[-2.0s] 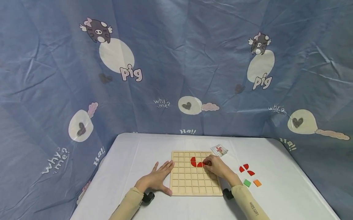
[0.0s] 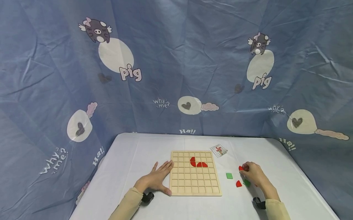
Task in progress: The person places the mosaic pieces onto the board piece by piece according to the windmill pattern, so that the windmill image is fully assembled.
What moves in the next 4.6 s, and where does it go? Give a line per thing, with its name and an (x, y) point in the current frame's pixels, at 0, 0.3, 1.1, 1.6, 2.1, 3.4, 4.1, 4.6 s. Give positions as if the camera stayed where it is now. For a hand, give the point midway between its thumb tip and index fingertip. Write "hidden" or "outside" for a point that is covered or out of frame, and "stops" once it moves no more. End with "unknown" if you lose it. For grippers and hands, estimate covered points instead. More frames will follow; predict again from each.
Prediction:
red quarter-circle mosaic piece: (241, 169) (240, 168) (239, 168) (229, 165) (207, 163) (187, 170) stops
right hand: (238, 171) (237, 170) (236, 170) (225, 166) (204, 164) (185, 170) (184, 169) (193, 163)

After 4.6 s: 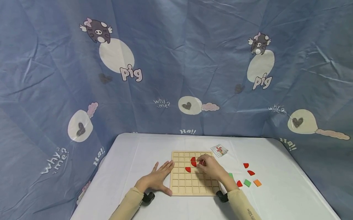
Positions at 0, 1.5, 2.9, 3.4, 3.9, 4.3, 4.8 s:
red quarter-circle mosaic piece: (246, 166) (246, 165) (246, 165) (246, 164) (234, 163) (217, 162) (201, 166)
right hand: (194, 163) (244, 166) (243, 166) (242, 166) (229, 164) (212, 163) (196, 167)

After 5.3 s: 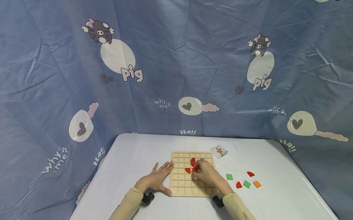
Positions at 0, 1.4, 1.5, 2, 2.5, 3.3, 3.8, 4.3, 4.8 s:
right hand: (190, 171) (189, 170) (189, 170) (202, 167) (230, 169) (248, 175) (247, 175) stops

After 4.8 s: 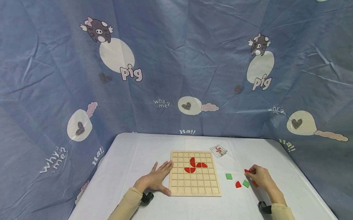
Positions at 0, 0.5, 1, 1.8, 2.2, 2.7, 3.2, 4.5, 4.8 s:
red quarter-circle mosaic piece: (248, 171) (247, 171) (248, 171) (246, 170) (232, 166) (212, 166) (201, 169) stops
right hand: (244, 174) (243, 173) (243, 172) (241, 172) (227, 167) (206, 168) (196, 170) stops

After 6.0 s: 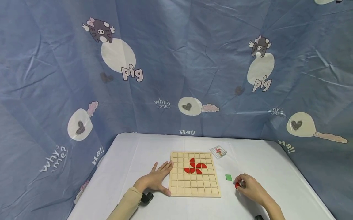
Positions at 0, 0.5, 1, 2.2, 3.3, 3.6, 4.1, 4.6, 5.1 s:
red quarter-circle mosaic piece: (237, 186) (237, 185) (237, 181) (237, 181) (236, 182) (234, 181) (220, 175) (207, 175) (200, 177)
right hand: (232, 185) (231, 186) (233, 183) (232, 183) (231, 183) (229, 182) (215, 176) (202, 176) (196, 178)

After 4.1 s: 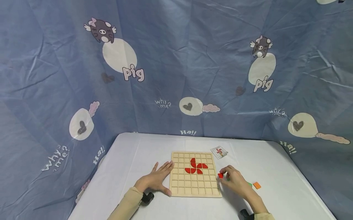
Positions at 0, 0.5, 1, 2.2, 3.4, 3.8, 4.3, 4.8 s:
red quarter-circle mosaic piece: (221, 175) (208, 175) (201, 178) stops
right hand: (216, 176) (202, 176) (196, 178) (196, 177) (224, 175) (227, 178) stops

